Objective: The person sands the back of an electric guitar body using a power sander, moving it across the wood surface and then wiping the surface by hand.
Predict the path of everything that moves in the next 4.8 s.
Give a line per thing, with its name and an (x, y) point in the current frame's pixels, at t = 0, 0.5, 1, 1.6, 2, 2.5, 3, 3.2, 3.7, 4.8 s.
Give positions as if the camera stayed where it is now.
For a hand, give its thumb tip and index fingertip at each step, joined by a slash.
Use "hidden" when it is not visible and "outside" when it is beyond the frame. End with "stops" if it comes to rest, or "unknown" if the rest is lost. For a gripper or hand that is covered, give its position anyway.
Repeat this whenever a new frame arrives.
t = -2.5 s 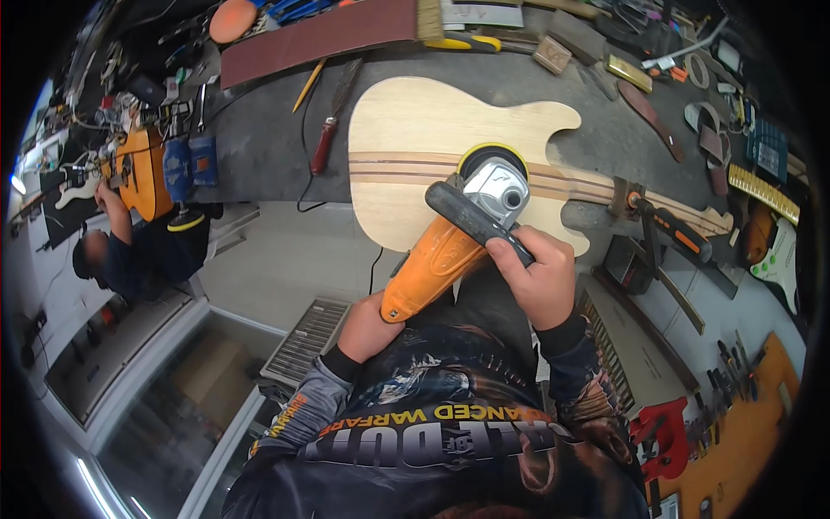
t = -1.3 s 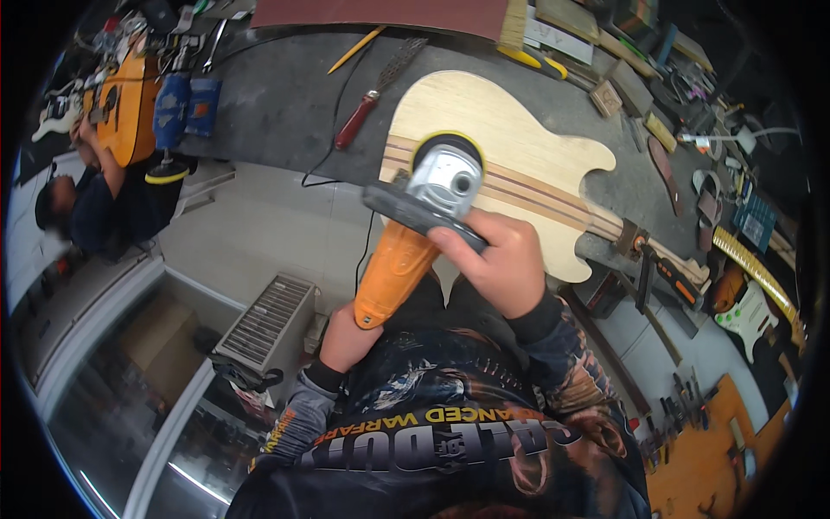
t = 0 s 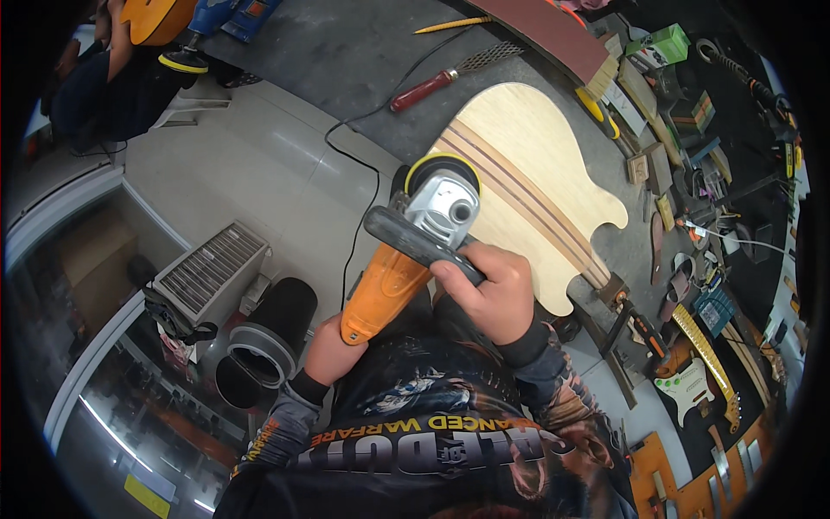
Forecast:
orange power sander with yellow pad: (412, 247) (418, 244) (427, 247) (457, 261) (431, 240) (453, 233) (400, 210) (421, 222) (430, 232) (433, 239)
right hand: (433, 267)/(457, 266) (442, 262)/(464, 261) (450, 263)/(471, 261) (493, 285)/(507, 283) (466, 257)/(487, 263) (499, 252)/(513, 248) (449, 231)/(482, 235) (474, 254)/(504, 241) (492, 262)/(513, 244) (513, 270)/(521, 253)

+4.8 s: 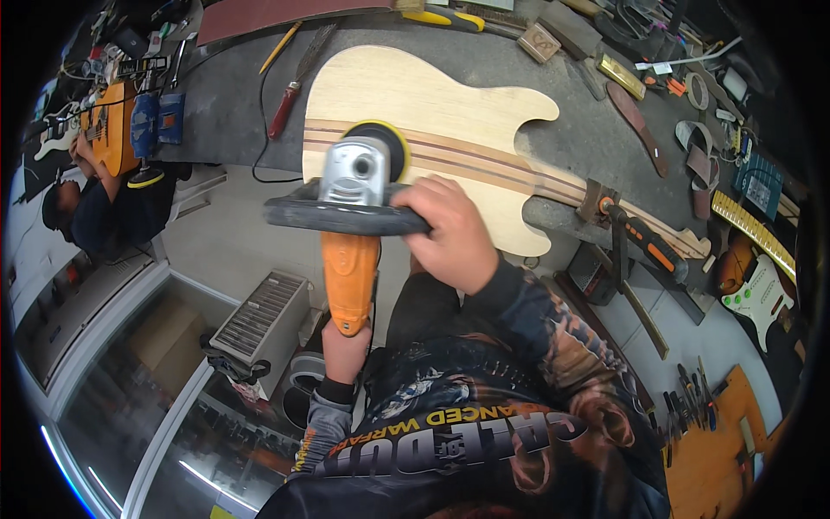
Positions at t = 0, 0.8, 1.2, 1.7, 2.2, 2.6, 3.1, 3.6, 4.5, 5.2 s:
orange power sander with yellow pad: (351, 226) (338, 226) (309, 227) (312, 235) (330, 228) (411, 238) (417, 239) (400, 239) (451, 264) (451, 282)
left hand: (366, 320)/(362, 315) (356, 319)/(354, 319) (343, 318)/(342, 319) (347, 323)/(346, 322) (358, 318)/(355, 320) (401, 326)/(391, 317) (406, 327)/(398, 320) (401, 331)/(395, 323) (421, 344)/(415, 330) (416, 356)/(412, 340)
right hand: (410, 226)/(401, 205) (389, 222)/(379, 205) (352, 222)/(338, 207) (355, 230)/(341, 218) (385, 226)/(373, 211) (480, 254)/(475, 235) (494, 251)/(491, 233) (478, 250)/(473, 230) (523, 286)/(524, 271) (517, 310)/(518, 293)

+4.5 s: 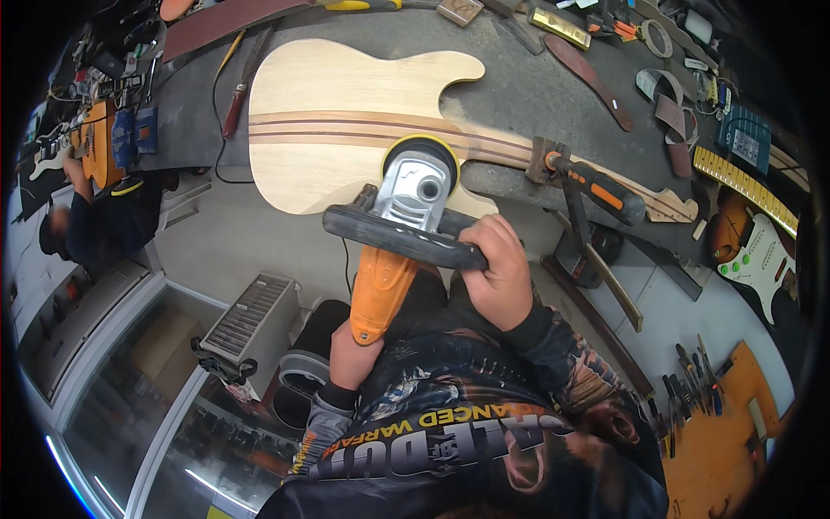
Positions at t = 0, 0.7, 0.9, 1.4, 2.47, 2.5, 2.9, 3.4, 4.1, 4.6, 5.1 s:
orange power sander with yellow pad: (394, 241) (399, 261) (378, 250) (390, 258) (391, 260) (391, 260) (412, 270) (417, 273) (382, 224) (365, 212) (362, 205)
left hand: (380, 329)/(373, 316) (377, 342)/(373, 326) (371, 336)/(365, 321) (373, 340)/(369, 324) (369, 339)/(365, 324) (368, 338)/(364, 324) (370, 340)/(366, 324) (367, 337)/(364, 320) (337, 309)/(333, 297) (330, 300)/(327, 288) (332, 298)/(328, 288)
right hand: (464, 256)/(458, 237) (463, 284)/(458, 264) (447, 272)/(439, 250) (456, 280)/(454, 262) (463, 290)/(462, 272) (460, 289)/(459, 271) (471, 303)/(472, 287) (473, 308)/(477, 294) (445, 261)/(448, 240) (434, 244)/(436, 221) (433, 238)/(435, 214)

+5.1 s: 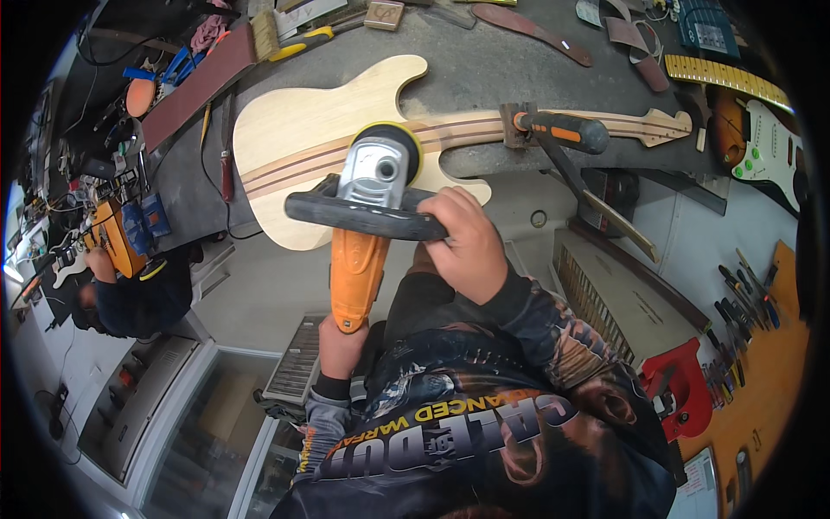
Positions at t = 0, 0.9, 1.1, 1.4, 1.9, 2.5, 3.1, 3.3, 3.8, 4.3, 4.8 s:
orange power sander with yellow pad: (364, 224) (365, 224) (381, 226) (377, 228) (395, 232) (397, 236) (408, 231) (382, 240) (319, 250) (385, 240) (342, 226)
left hand: (366, 317)/(361, 309) (367, 317)/(361, 309) (376, 319)/(369, 311) (371, 320)/(365, 310) (379, 322)/(373, 310) (381, 327)/(375, 316) (390, 325)/(384, 312) (386, 331)/(380, 319) (370, 329)/(368, 331) (400, 329)/(393, 321) (383, 317)/(378, 315)
right hand: (433, 234)/(426, 211) (433, 232)/(426, 208) (449, 236)/(444, 213) (446, 238)/(441, 219) (463, 245)/(461, 226) (462, 249)/(457, 228) (471, 244)/(466, 224) (441, 243)/(432, 225) (359, 232)/(339, 216) (443, 235)/(431, 217) (394, 210)/(375, 191)

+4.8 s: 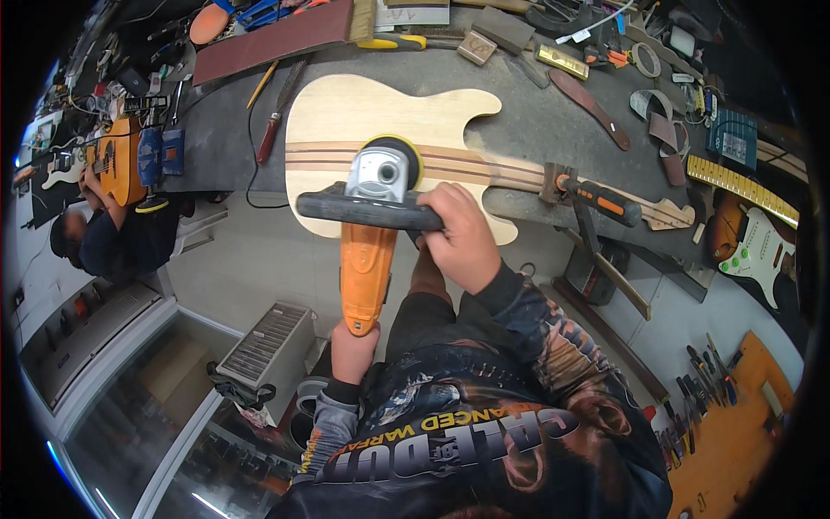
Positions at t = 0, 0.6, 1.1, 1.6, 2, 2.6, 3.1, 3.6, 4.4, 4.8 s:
orange power sander with yellow pad: (371, 224) (369, 225) (367, 225) (420, 244) (350, 241) (360, 222) (403, 235) (340, 231) (333, 221) (333, 226)
left hand: (377, 322)/(371, 319) (373, 321)/(368, 316) (374, 320)/(370, 321) (400, 335)/(394, 322) (365, 333)/(362, 325) (359, 318)/(355, 309) (379, 326)/(375, 314) (352, 323)/(348, 313) (345, 317)/(341, 308) (355, 321)/(352, 313)
right hand: (435, 224)/(425, 202) (429, 224)/(417, 203) (428, 223)/(416, 201) (477, 250)/(477, 234) (391, 237)/(379, 220) (407, 226)/(399, 207) (455, 247)/(453, 230) (379, 226)/(368, 209) (369, 220)/(358, 203) (363, 216)/(349, 202)

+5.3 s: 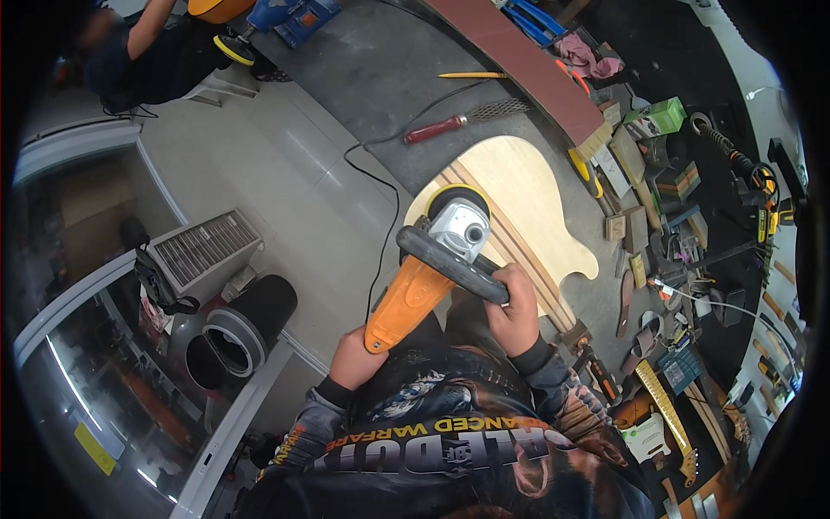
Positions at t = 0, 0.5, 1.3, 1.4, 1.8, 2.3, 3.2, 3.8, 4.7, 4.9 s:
orange power sander with yellow pad: (437, 265) (436, 266) (437, 246) (449, 253) (443, 237) (450, 234) (460, 255) (464, 252) (415, 246) (406, 238)
left hand: (386, 341)/(381, 328) (389, 343)/(383, 331) (394, 332)/(388, 321) (398, 334)/(393, 321) (398, 326)/(393, 313) unknown
right hand: (488, 292)/(490, 277) (488, 292)/(491, 277) (494, 269)/(496, 254) (503, 276)/(506, 261) (502, 261)/(505, 247) (509, 260)/(512, 244) (516, 276)/(520, 264) (520, 275)/(525, 261) (481, 269)/(484, 250) (473, 266)/(473, 244)

